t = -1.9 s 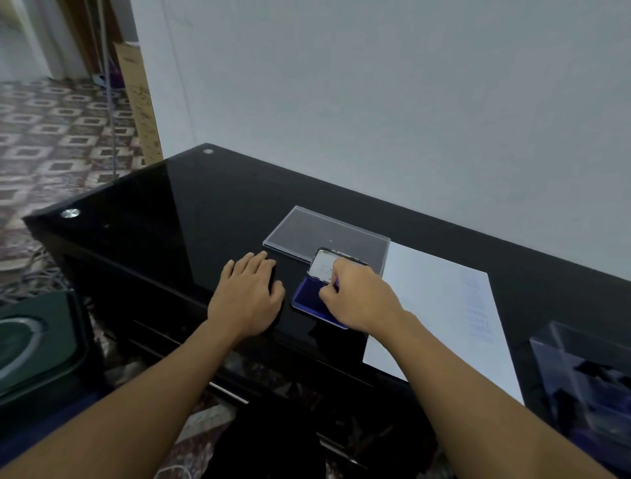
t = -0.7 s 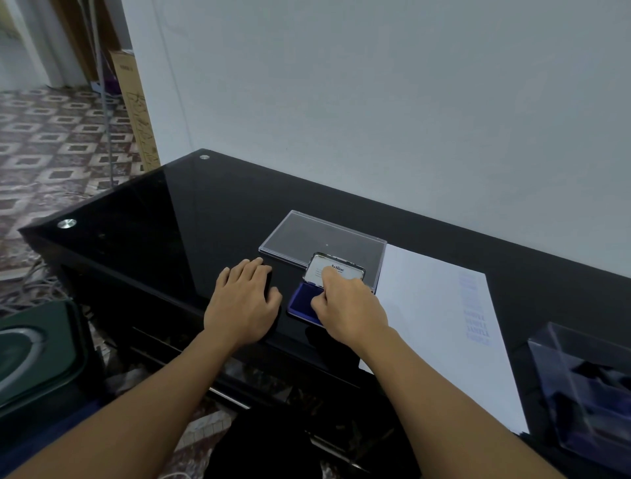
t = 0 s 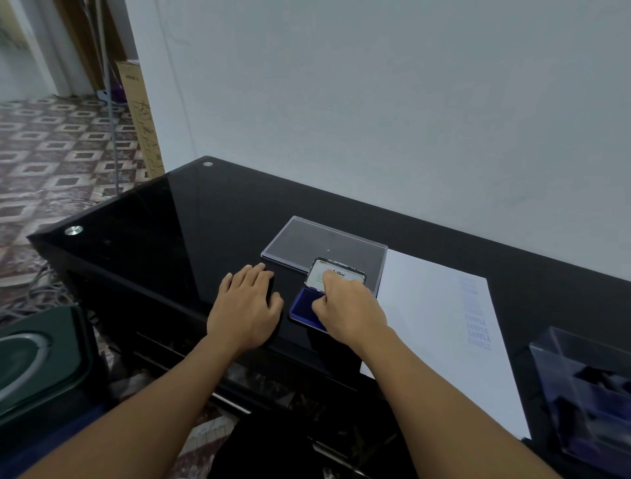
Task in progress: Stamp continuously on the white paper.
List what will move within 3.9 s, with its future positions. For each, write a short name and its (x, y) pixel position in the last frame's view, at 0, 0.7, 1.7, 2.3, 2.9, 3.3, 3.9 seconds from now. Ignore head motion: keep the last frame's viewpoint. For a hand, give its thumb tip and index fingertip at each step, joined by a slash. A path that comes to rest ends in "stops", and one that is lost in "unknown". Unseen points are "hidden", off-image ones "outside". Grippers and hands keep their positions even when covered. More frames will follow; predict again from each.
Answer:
purple-handled rubber stamp: hidden (400, 291) (501, 337) (486, 339) stops
left hand: (276, 291)/(271, 269) (295, 284)/(290, 262) (431, 321)/(427, 298) (429, 329)/(424, 307) stops
right hand: (326, 297)/(329, 297) (392, 288)/(402, 298) (498, 331)/(514, 340) (483, 331)/(496, 339) stops

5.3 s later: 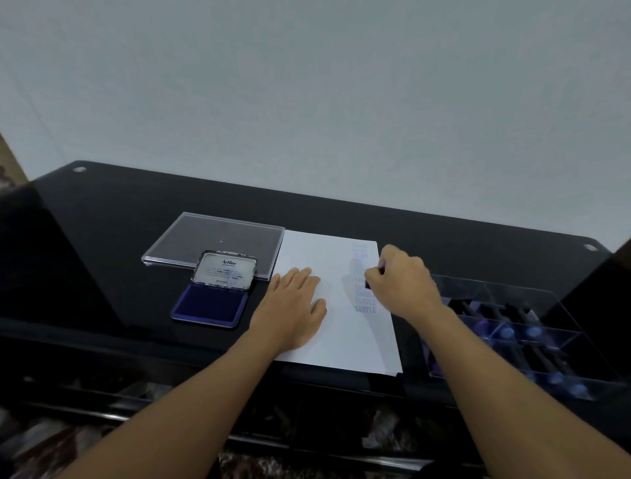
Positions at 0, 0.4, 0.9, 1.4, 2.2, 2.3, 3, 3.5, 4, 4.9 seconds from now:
purple-handled rubber stamp: (377, 275) (394, 265) (427, 264) (459, 281) (451, 321) (452, 322) (450, 308) (450, 308) hidden hidden
purple-handled rubber stamp: (435, 359) (435, 359) (435, 359) (435, 359) (435, 359) (435, 359) (435, 359) (447, 347) (448, 288) (220, 272)
left hand: (319, 297)/(317, 276) (319, 299)/(317, 277) (319, 299)/(316, 278) (408, 283)/(401, 265) (418, 285)/(420, 278) (418, 285)/(419, 277) (402, 334)/(398, 319) (404, 338)/(399, 318) (328, 298)/(329, 273) (151, 286)/(149, 266)
right hand: (379, 270)/(387, 275) (393, 259)/(402, 265) (418, 258)/(428, 265) (453, 272)/(458, 279) (441, 295)/(451, 292) (449, 293)/(458, 292) (445, 343)/(441, 354) (446, 344)/(450, 348) (445, 292)/(455, 294) (203, 277)/(212, 273)

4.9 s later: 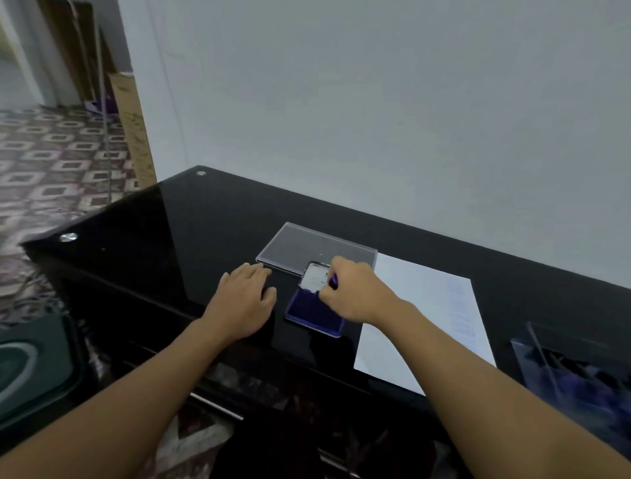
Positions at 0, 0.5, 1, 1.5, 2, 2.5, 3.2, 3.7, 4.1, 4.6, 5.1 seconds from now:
purple-handled rubber stamp: (332, 283) (308, 289) hidden hidden hidden hidden (338, 289) (457, 321) (496, 335) (471, 340) (463, 345)
left hand: (271, 285)/(268, 267) (268, 291)/(265, 272) (268, 291)/(264, 273) (268, 291)/(265, 273) (269, 291)/(265, 273) (268, 291)/(264, 272) (273, 290)/(270, 272) (376, 298)/(370, 288) (417, 319)/(413, 298) (415, 334)/(404, 322) (411, 335)/(407, 317)
right hand: (323, 287)/(333, 285) (298, 289)/(306, 286) (299, 286)/(306, 285) (301, 291)/(306, 289) (298, 285)/(304, 285) (301, 284)/(306, 283) (330, 286)/(340, 290) (459, 318)/(472, 325) (496, 332)/(511, 339) (469, 337)/(481, 342) (466, 338)/(477, 343)

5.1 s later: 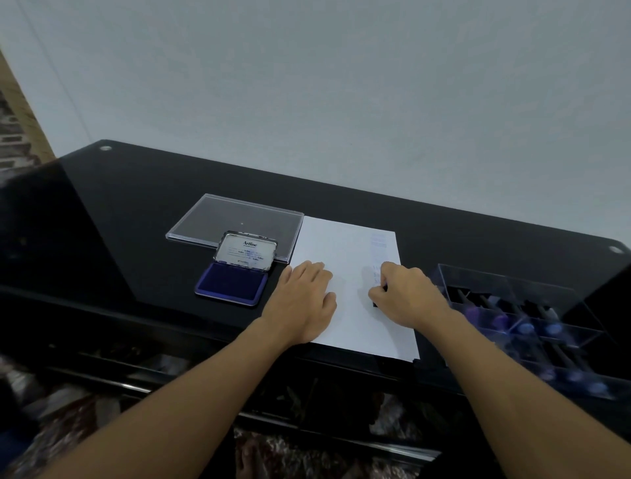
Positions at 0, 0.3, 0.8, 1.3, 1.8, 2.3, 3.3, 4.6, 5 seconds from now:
purple-handled rubber stamp: (381, 294) (383, 288) (387, 279) (392, 270) (397, 260) (411, 260) (303, 248) (240, 265) (244, 264)
left hand: (329, 292)/(328, 275) (330, 291)/(329, 273) (330, 292)/(330, 273) (330, 291)/(331, 271) (331, 290)/(331, 273) (331, 291)/(331, 273) (224, 254)/(225, 246) (186, 269)/(181, 247) (186, 269)/(180, 246)
right hand: (380, 287)/(390, 290) (382, 284)/(391, 289) (386, 287)/(391, 290) (384, 283)/(390, 286) (401, 253)/(410, 258) (411, 253)/(420, 259) (300, 242)/(311, 247) (237, 259)/(242, 262) (238, 264)/(242, 265)

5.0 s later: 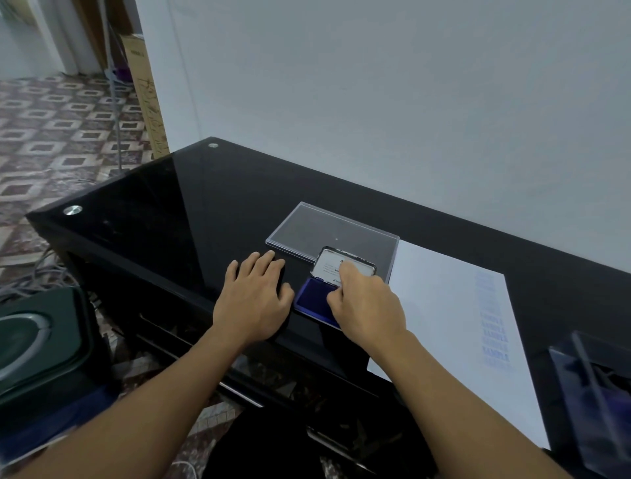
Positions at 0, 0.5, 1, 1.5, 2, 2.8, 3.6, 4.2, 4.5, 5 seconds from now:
purple-handled rubber stamp: (347, 288) (354, 287) (361, 286) (481, 317) (548, 348) (511, 363) (505, 361) hidden hidden hidden
left hand: (287, 281)/(281, 255) (286, 280)/(280, 255) (285, 276)/(282, 257) (365, 282)/(354, 268) (443, 317)/(438, 290) (446, 341)/(442, 318) stops
right hand: (340, 286)/(345, 289) (336, 279)/(340, 280) (354, 277)/(365, 281) (486, 305)/(498, 316) (550, 339)/(568, 350) (505, 355)/(520, 362) (506, 355)/(517, 362) (507, 357)/(516, 364) (504, 356)/(516, 364) (509, 357)/(515, 362)

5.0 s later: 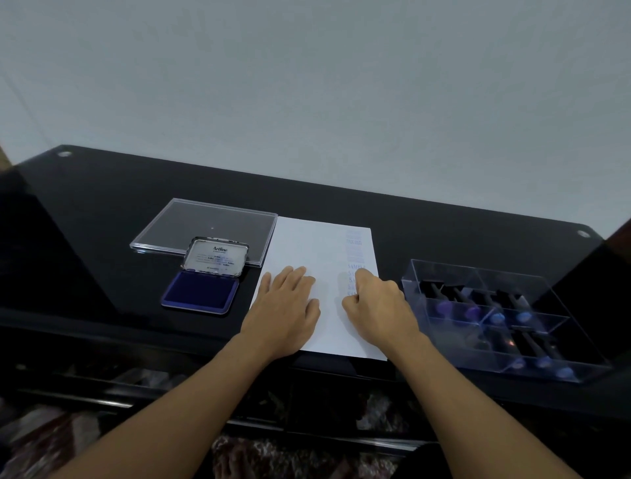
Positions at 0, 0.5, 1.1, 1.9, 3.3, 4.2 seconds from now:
purple-handled rubber stamp: hidden (370, 274) (384, 259) (443, 266) (429, 302) hidden
left hand: (312, 298)/(311, 275) (312, 297)/(312, 275) (312, 298)/(312, 276) (364, 294)/(355, 279) (396, 297)/(394, 280) (475, 327)/(464, 291)
right hand: (361, 294)/(365, 296) (369, 269)/(380, 271) (382, 251)/(393, 255) (441, 256)/(444, 263) (426, 290)/(424, 291) (532, 338)/(510, 349)

